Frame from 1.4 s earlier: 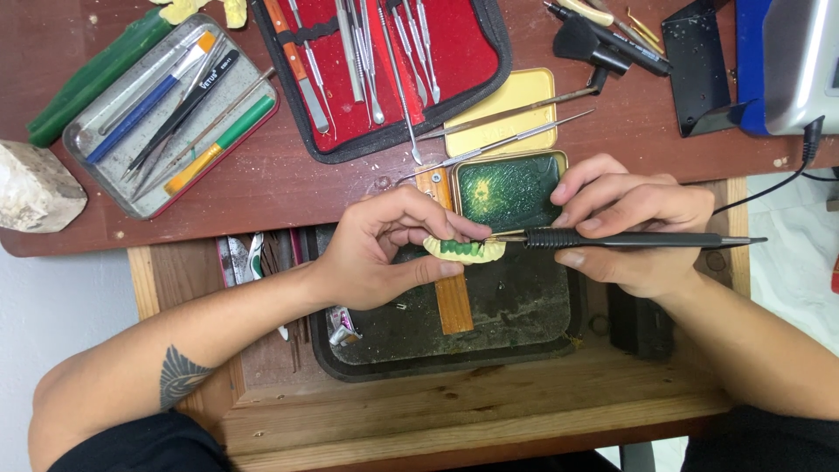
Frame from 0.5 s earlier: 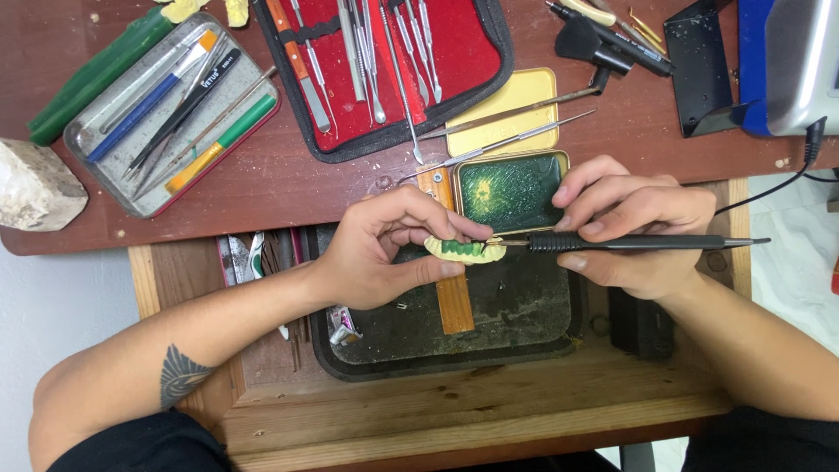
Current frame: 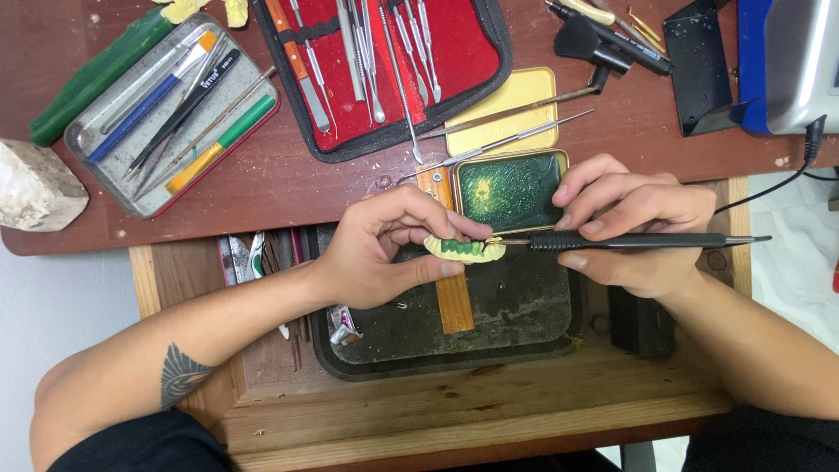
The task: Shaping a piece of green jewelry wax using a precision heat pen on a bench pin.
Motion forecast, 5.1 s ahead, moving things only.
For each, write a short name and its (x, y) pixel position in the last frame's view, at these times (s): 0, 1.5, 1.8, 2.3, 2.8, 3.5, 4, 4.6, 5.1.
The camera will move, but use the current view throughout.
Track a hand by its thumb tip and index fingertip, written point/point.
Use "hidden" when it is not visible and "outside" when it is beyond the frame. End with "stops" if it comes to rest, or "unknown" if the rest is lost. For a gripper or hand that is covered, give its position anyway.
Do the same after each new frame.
yellow dental cast with green wax: (464, 250) (465, 219) (463, 222) (452, 219) (447, 226) (453, 239) (462, 246) (470, 224) (464, 224)
black corded heat pen: (629, 241) (627, 213) stops
left hand: (458, 271)/(447, 238) (455, 257)/(448, 248) (452, 252)/(446, 253) (457, 259)/(434, 251) (459, 262)/(442, 194) (448, 229)/(463, 199) (449, 233)/(456, 199) (457, 270)/(462, 175) (461, 277)/(462, 180)
right hand: (562, 263)/(590, 238) (548, 187)/(573, 189) stops

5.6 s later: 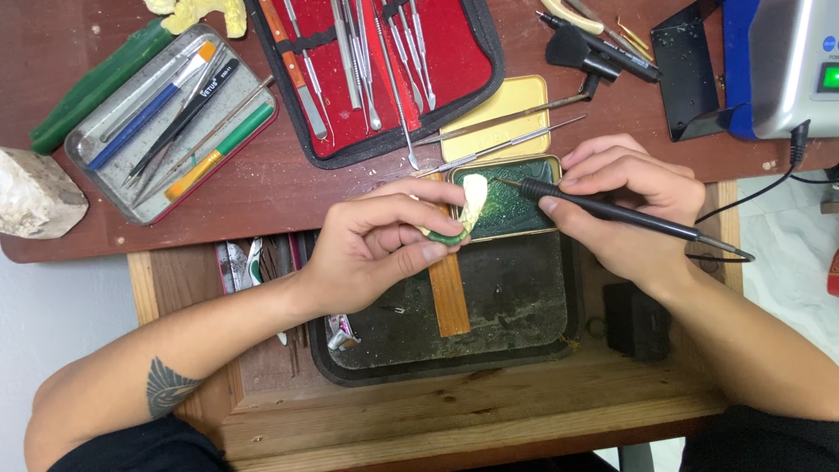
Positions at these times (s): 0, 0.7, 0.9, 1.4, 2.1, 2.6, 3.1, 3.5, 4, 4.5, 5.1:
yellow dental cast with green wax: (465, 215) (453, 291) (456, 299) (482, 313) (456, 249) (463, 260) stops
black corded heat pen: (620, 215) (621, 215) (622, 215) (621, 215) (633, 219) (613, 237) stops
left hand: (441, 250)/(455, 231) (458, 324)/(465, 287) (454, 311)/(451, 301) (454, 302)/(462, 296) (453, 253)/(453, 226) (463, 258)/(468, 229) (463, 253)/(469, 232) (458, 251)/(470, 235) (463, 257)/(470, 237) stops
right hand: (541, 190)/(568, 192) (542, 189)/(569, 191) (544, 190)/(569, 193) (542, 189)/(569, 195) (568, 219)/(595, 199) (552, 260)/(573, 229) (548, 260)/(570, 236) (547, 259)/(569, 235) (545, 261)/(570, 237) (551, 259)/(573, 237) (547, 256)/(569, 231)

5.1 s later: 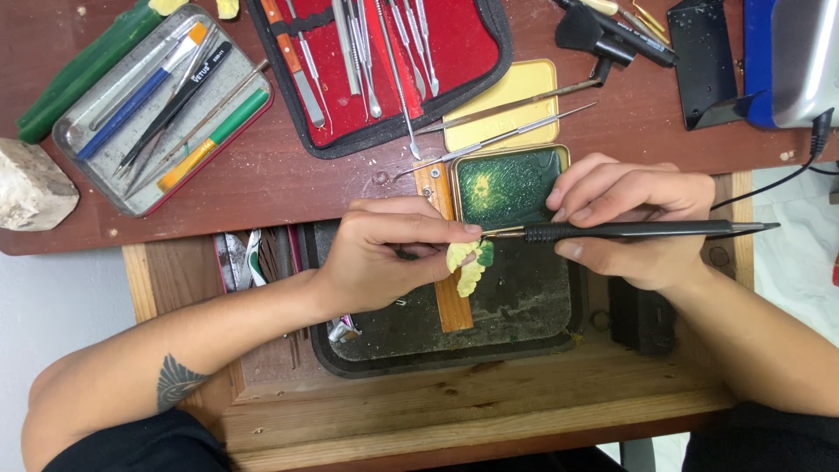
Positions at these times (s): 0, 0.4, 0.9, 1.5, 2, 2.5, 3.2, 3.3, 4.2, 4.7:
yellow dental cast with green wax: (469, 261) (471, 263) (471, 263) (471, 264) (470, 264) (469, 263) (466, 245) stops
black corded heat pen: (628, 231) (629, 230) (630, 229) (630, 228) (632, 230) (646, 216) (637, 210) stops
left hand: (469, 254)/(475, 232) (469, 258)/(475, 236) (468, 258)/(477, 236) (467, 258)/(474, 238) (468, 258)/(475, 238) (464, 254)/(473, 236) (460, 241)/(450, 207) (459, 238)/(453, 204) stops
right hand: (555, 250)/(579, 225) (554, 252)/(578, 227) (556, 251)/(581, 223) (556, 251)/(580, 225) (557, 252)/(580, 226) (574, 218)/(601, 202) (557, 186)/(584, 184) stops

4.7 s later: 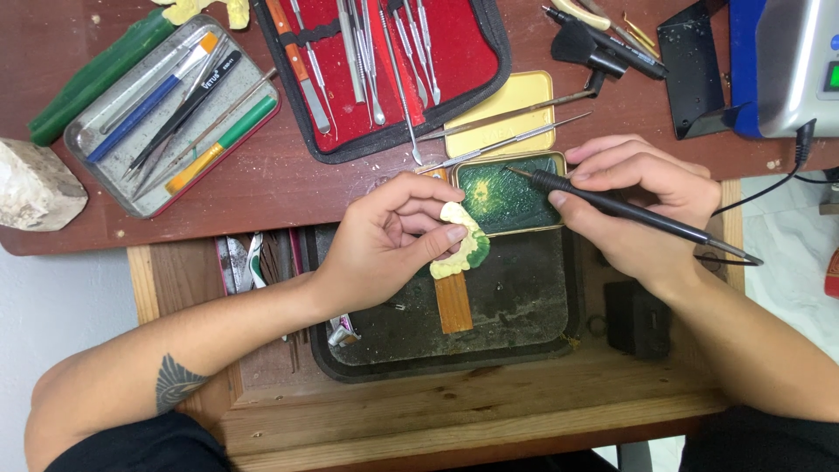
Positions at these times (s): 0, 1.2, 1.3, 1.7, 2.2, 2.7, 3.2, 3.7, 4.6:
black corded heat pen: (629, 212) (629, 212) (629, 212) (629, 212) (628, 212) (634, 211) (633, 211) (641, 221) (620, 232)
right hand: (553, 186)/(580, 190) (552, 188)/(579, 188) (552, 188)/(579, 188) (552, 188)/(579, 189) (551, 189)/(579, 185) (557, 185)/(585, 185) (555, 187)/(581, 185) (575, 214)/(602, 200) (554, 249)/(580, 225)

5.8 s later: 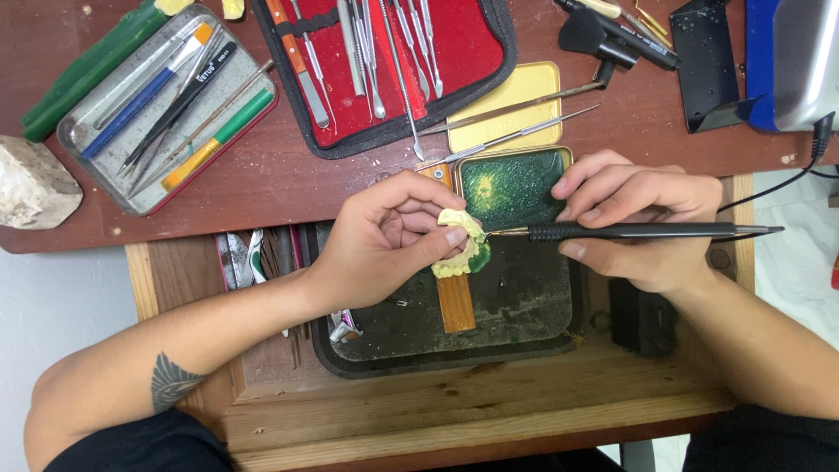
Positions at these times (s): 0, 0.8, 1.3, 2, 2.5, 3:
yellow dental cast with green wax: (467, 245) (465, 241) (465, 241) (465, 241) (458, 221) (453, 229)
black corded heat pen: (632, 231) (630, 234) (632, 232) (633, 231) (650, 208) (648, 209)
left hand: (459, 239)/(459, 210) (453, 242)/(450, 216) (453, 242)/(450, 216) (452, 241)/(451, 217) (434, 223)/(433, 199) (440, 225)/(424, 203)
right hand: (560, 249)/(590, 226) (561, 256)/(591, 233) (561, 254)/(591, 231) (561, 251)/(593, 230) (573, 184)/(597, 181) (567, 182)/(593, 182)

